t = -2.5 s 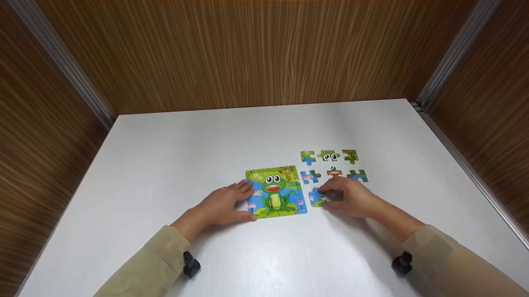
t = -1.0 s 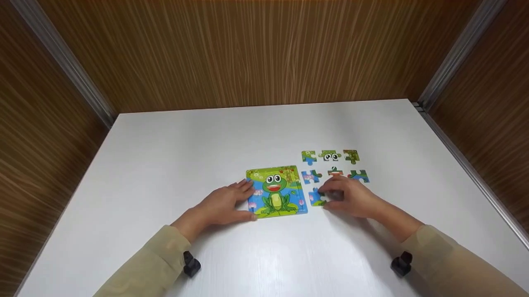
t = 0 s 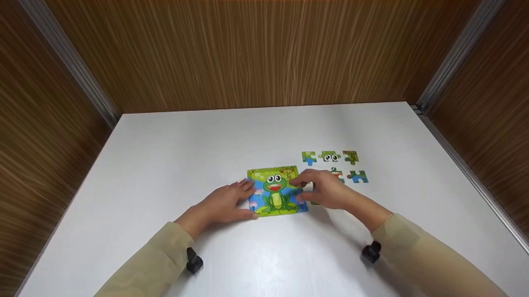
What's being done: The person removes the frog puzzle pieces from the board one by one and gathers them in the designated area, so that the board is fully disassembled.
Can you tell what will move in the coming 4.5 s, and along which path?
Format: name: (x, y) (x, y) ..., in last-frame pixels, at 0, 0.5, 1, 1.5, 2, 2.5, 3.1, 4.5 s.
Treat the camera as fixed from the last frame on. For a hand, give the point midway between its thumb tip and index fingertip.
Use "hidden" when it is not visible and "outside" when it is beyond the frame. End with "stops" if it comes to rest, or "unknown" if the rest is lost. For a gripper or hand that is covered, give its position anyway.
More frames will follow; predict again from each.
right hand: (298, 190) (286, 198) stops

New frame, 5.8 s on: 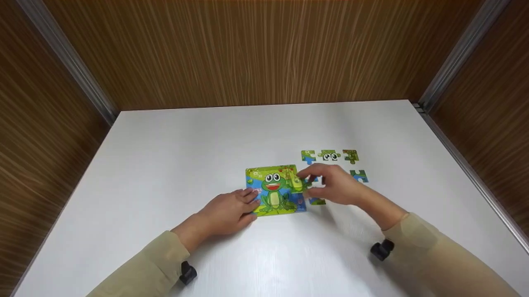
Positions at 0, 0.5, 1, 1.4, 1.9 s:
frog belly puzzle piece: hidden (332, 189) (339, 191) (341, 197) (341, 197)

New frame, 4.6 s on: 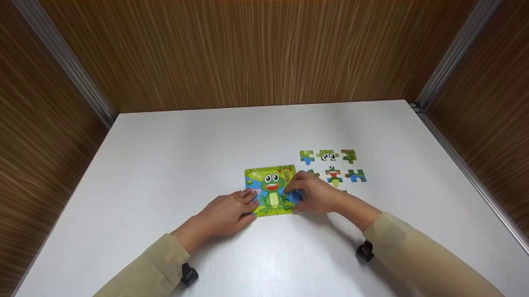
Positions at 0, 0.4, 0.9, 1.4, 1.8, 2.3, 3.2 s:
blue and green corner puzzle piece with frog leg: (293, 197) (293, 197) (297, 197) (313, 193) (337, 190) (361, 190) (365, 193)
right hand: (292, 201) (293, 202) (297, 197) (315, 192) (337, 187) (361, 190) (367, 191)

